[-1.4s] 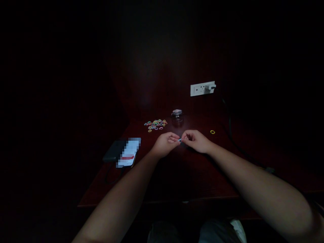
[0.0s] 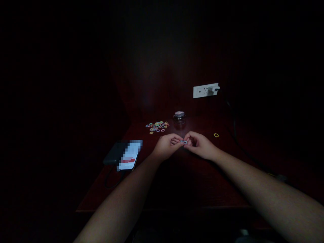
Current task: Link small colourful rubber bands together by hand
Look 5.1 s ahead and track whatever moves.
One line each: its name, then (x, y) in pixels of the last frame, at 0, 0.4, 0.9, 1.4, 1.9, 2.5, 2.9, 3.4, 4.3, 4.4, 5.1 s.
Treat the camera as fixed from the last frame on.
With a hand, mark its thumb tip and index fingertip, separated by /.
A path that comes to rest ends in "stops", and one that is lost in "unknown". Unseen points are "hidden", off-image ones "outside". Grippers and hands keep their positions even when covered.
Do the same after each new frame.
left hand: (184, 144)/(183, 141) (185, 144)/(184, 142) (185, 144)/(184, 142) (185, 144)/(185, 143) (185, 145)/(184, 143) (185, 145)/(183, 145) stops
right hand: (184, 147)/(185, 143) (185, 145)/(185, 142) (185, 144)/(186, 144) (186, 143)/(187, 143) (186, 143)/(186, 143) (186, 143)/(187, 146) (188, 142)/(189, 144) (188, 142)/(190, 144) (185, 147)/(187, 149) stops

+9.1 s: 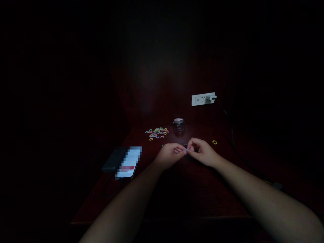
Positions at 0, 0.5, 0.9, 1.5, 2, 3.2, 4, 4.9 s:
left hand: (188, 154)/(187, 152) (185, 152)/(185, 150) (184, 152)/(185, 150) (184, 150)/(185, 150) stops

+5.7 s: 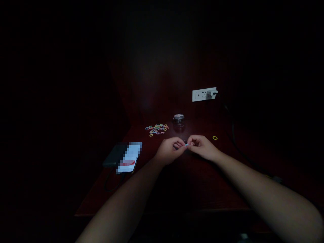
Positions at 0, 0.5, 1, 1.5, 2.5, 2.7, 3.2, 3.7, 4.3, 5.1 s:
right hand: (185, 148)/(189, 148) (185, 146)/(189, 146) (186, 147)/(192, 146) (186, 146)/(188, 145) (187, 142)/(187, 142) (187, 142)/(187, 142) (187, 141)/(188, 143) (187, 142)/(188, 145) (186, 145)/(188, 146) (185, 147)/(189, 147)

